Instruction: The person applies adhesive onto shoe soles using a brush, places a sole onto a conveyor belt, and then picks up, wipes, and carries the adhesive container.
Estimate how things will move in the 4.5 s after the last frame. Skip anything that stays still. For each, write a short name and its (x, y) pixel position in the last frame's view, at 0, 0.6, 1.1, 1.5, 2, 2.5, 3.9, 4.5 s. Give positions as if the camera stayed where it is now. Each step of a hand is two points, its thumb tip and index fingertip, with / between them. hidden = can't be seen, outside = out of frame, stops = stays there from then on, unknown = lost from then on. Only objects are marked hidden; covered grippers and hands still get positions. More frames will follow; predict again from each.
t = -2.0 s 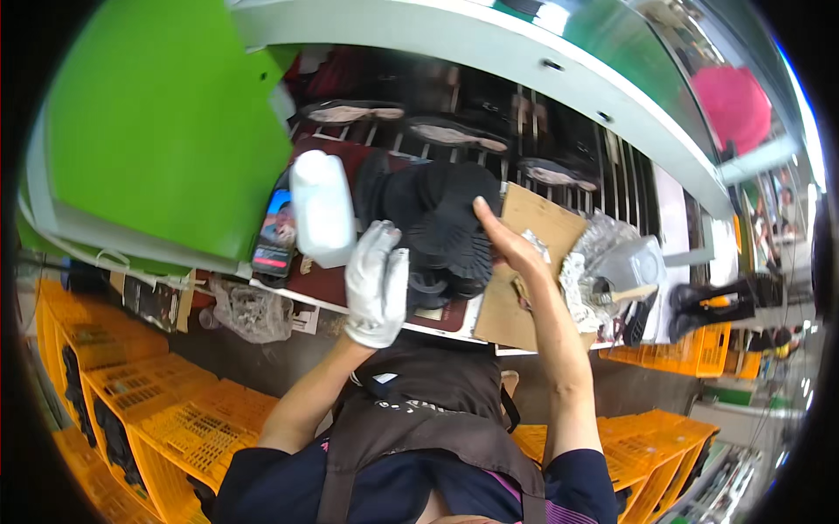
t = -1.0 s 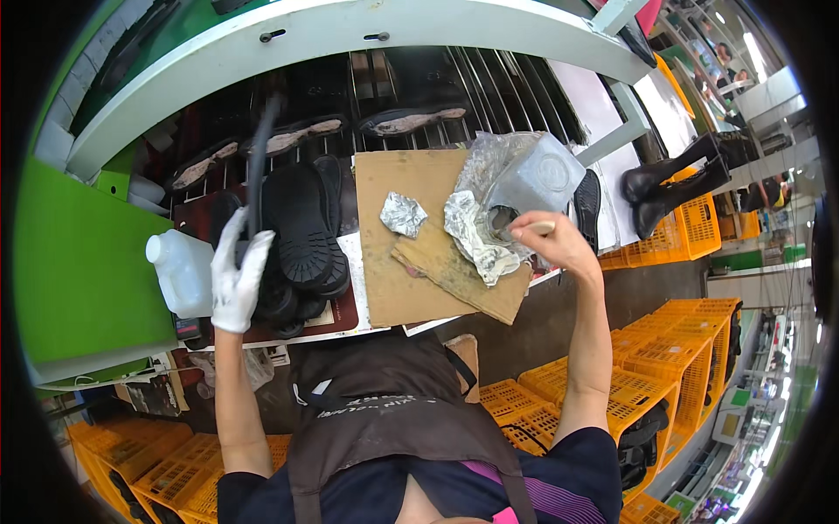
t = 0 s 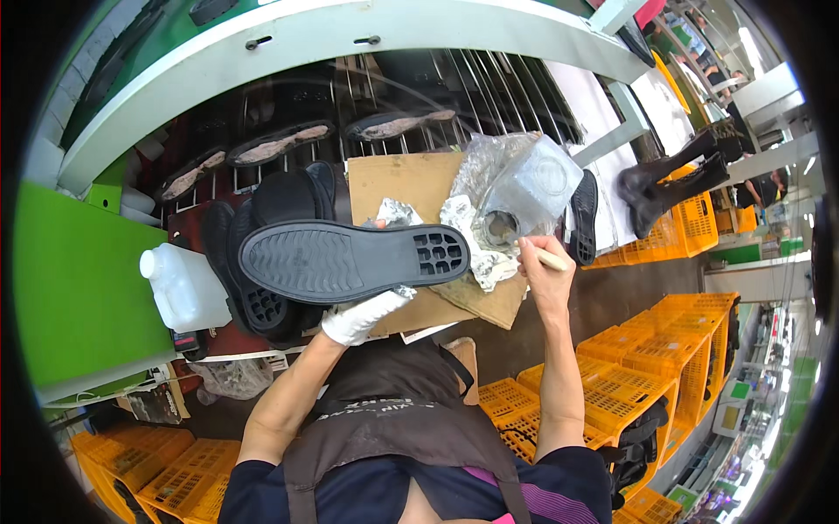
white-handled glue brush: (540, 254) (547, 258) (437, 282) (443, 274) (398, 303) (358, 321) (374, 306) (382, 349)
black rubber shoe sole: (357, 259) (347, 234) (368, 260) (361, 271) (371, 270) (390, 267) (358, 261) (363, 260)
left hand: (409, 294)/(385, 230) (401, 258)/(374, 205) (424, 275)/(385, 212) (395, 266)/(386, 223) (394, 273)/(387, 242) (389, 306)/(392, 308) (299, 246)/(346, 236) (309, 226)/(357, 227)
right hand: (522, 241)/(523, 246) (536, 263)/(533, 253) (446, 284)/(446, 275) (451, 266)/(448, 262) (406, 296)/(405, 289) (366, 313)/(367, 302) (381, 304)/(377, 294) (397, 346)/(394, 334)

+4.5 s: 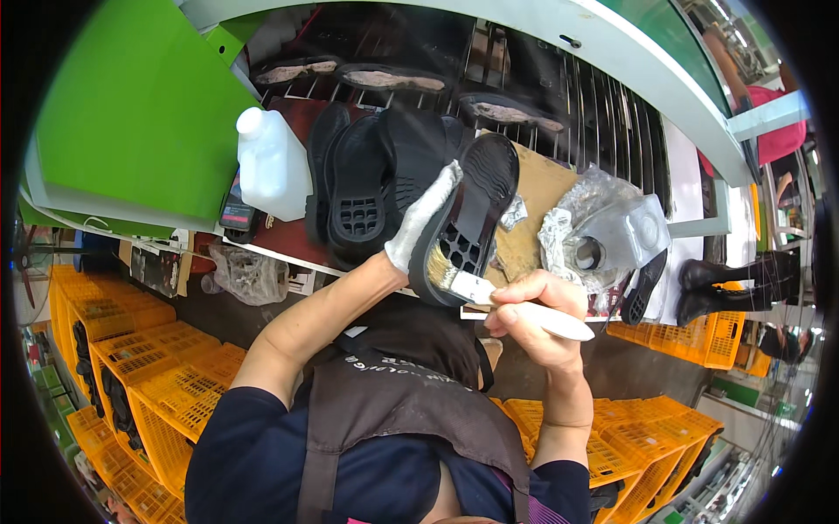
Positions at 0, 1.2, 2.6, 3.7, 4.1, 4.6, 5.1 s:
white-handled glue brush: (505, 301) (510, 296) (552, 265) (533, 288) (503, 315) (481, 316) (489, 316)
black rubber shoe sole: (468, 220) (467, 301) (471, 257) (461, 248) (465, 244) (457, 234) (466, 228)
left hand: (449, 163)/(496, 186) (472, 277)/(492, 289) (468, 245)/(483, 248) (428, 206)/(478, 236) (429, 201)/(478, 235) (422, 187)/(468, 209) (433, 182)/(484, 209)
right hand: (498, 308)/(498, 296) (519, 314)/(513, 306) (543, 255)/(537, 265) (525, 297)/(524, 287) (500, 320)/(491, 313) (480, 332)/(466, 321) (488, 337)/(484, 333)

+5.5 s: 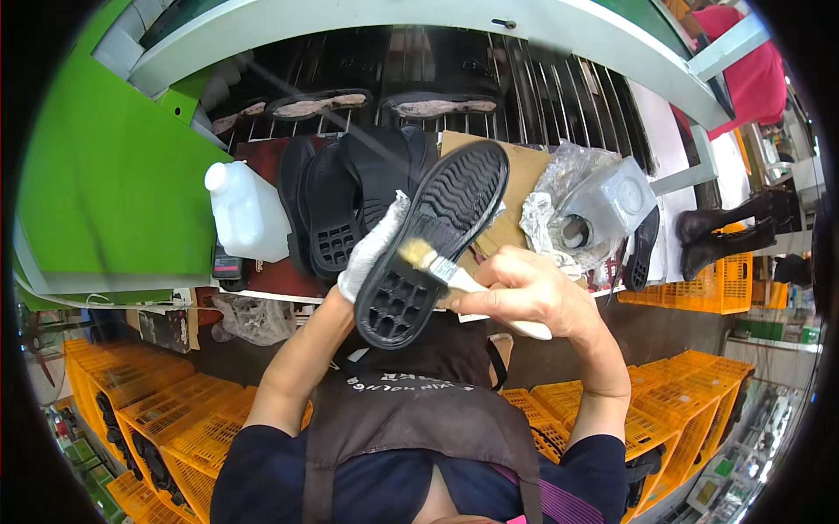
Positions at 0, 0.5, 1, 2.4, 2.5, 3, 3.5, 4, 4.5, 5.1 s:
white-handled glue brush: (472, 287) (547, 213) (602, 228) (608, 252) (606, 250) (608, 244) (590, 259) (616, 267) (489, 267) (527, 252)
black rubber shoe sole: (380, 177) (380, 177) (380, 177) (260, 146) (266, 161) (421, 197) (447, 207) (446, 214) (447, 233) (443, 233)
left hand: (387, 198)/(441, 213) (451, 257)/(468, 226) (388, 214)/(452, 226) (242, 240)/(261, 152) (244, 223)/(283, 152) (349, 185)/(451, 202) (474, 247)/(468, 195) (495, 250)/(495, 206) (453, 222)/(474, 199) (489, 247)/(479, 200)
right hand: (495, 306)/(470, 296) (535, 201)/(528, 207) (627, 219)/(612, 222) (607, 240)/(602, 242) (599, 240)/(596, 242) (598, 228)/(592, 236) (585, 260)/(584, 253) (622, 270)/(615, 264) (492, 263)/(488, 255) (528, 249)/(524, 242)

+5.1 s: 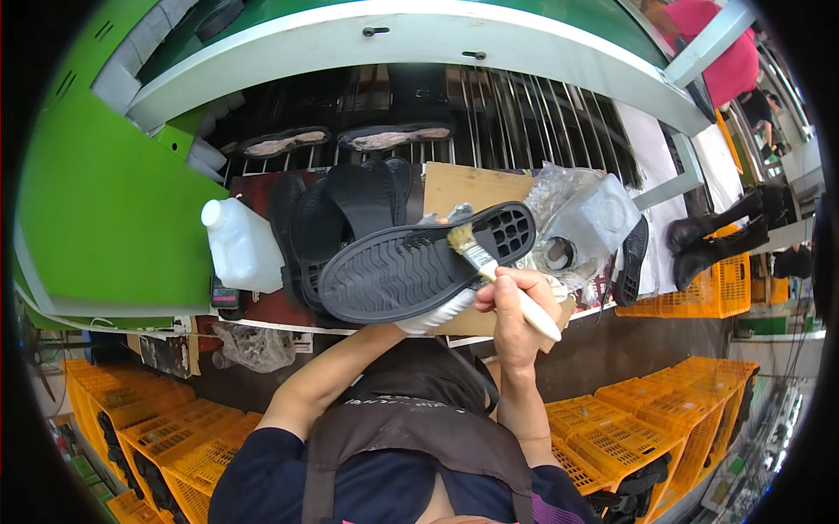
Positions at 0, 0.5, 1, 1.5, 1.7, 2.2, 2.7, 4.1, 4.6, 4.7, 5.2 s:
white-handled glue brush: (502, 280) (430, 303) (487, 253) (505, 230) (489, 250) (461, 287) (459, 316) (447, 316) (537, 296) (535, 299) (531, 270)
black rubber shoe sole: (426, 265) (444, 266) (455, 282) (441, 284) (433, 282) (420, 263) (423, 248) (443, 329) (429, 301) (428, 295) (426, 312)
left hand: (471, 277)/(460, 232) (466, 309)/(465, 286) (460, 347)/(482, 319) (409, 292)/(454, 294) (390, 269)/(445, 280) (377, 228)/(431, 233) (386, 212)/(430, 212) (432, 316)/(451, 318) (419, 257)/(455, 280) (409, 246)/(452, 265) (405, 263)/(444, 282)
right hand: (503, 277)/(499, 271) (421, 300)/(419, 292) (478, 253)/(475, 246) (495, 229)/(492, 224) (478, 247)/(475, 242) (447, 290)/(446, 282) (446, 324)/(444, 313) (459, 330)/(447, 327) (535, 318)/(521, 311) (532, 323)/(519, 311) (526, 279)/(517, 266)

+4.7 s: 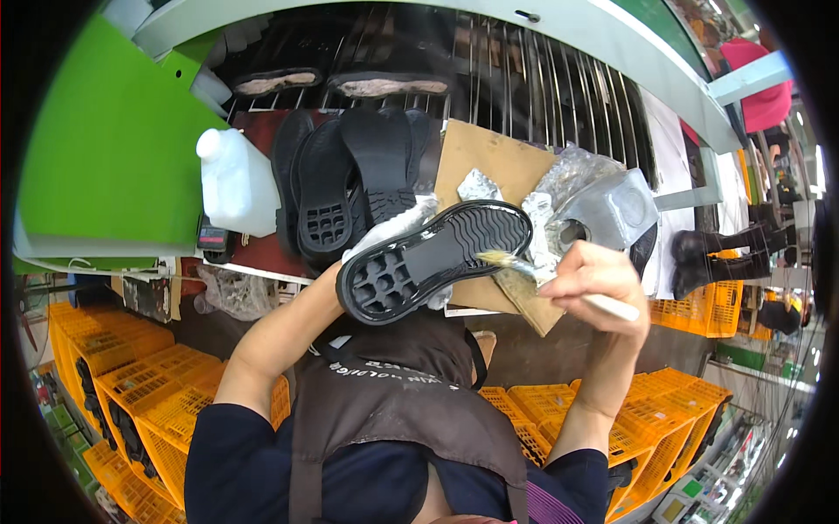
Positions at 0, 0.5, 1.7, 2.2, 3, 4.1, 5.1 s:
white-handled glue brush: (556, 283) (552, 250) (513, 243) (523, 236) (542, 204) (494, 311) (487, 259)
black rubber shoe sole: (435, 259) (431, 277) (432, 262) (435, 254) (440, 249) (442, 232) (402, 201)
left hand: (423, 203)/(467, 230) (416, 220)/(455, 248) (405, 216)/(449, 233) (408, 210)/(456, 230) (416, 223)/(458, 244) (415, 196)/(463, 213) (368, 211)/(416, 204)
right hand: (548, 308)/(539, 293) (544, 259)/(538, 244) (509, 262)/(499, 242) (504, 255)/(501, 240) (529, 199)/(527, 191) (493, 313)/(481, 308) (436, 292)/(471, 258)

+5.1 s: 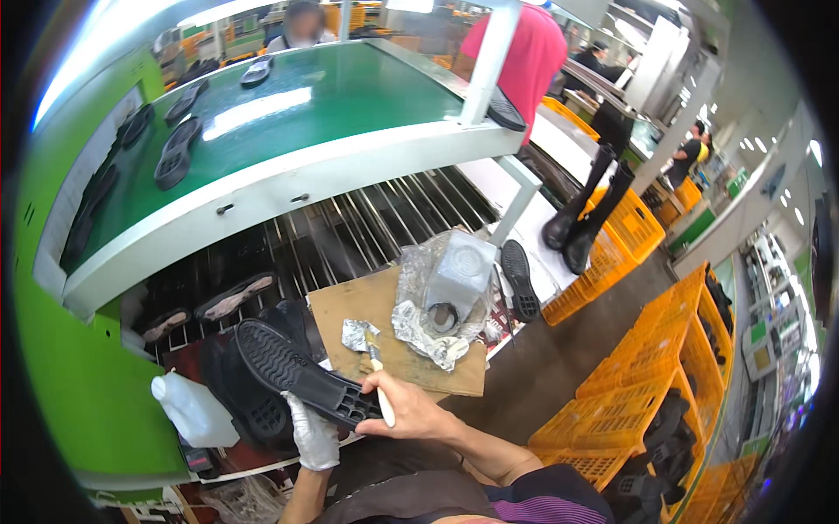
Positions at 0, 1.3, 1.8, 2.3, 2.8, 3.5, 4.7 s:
white-handled glue brush: (380, 380) (365, 364) (397, 380) (448, 405) (512, 418) (515, 405) (477, 392)
black rubber shoe sole: (304, 376) (327, 342) stops
left hand: (288, 394)/(316, 372) (330, 432)/(335, 415) (411, 433)/(416, 429) (435, 425)/(436, 422) (461, 426)/(460, 422) (444, 418)/(443, 415) (423, 438)/(420, 434)
right hand: (361, 422)/(370, 386) (345, 390)/(355, 372) (375, 392)/(383, 380) (417, 420)/(426, 411) (476, 430)/(492, 423) (486, 414)/(499, 406) (453, 403)/(462, 392)

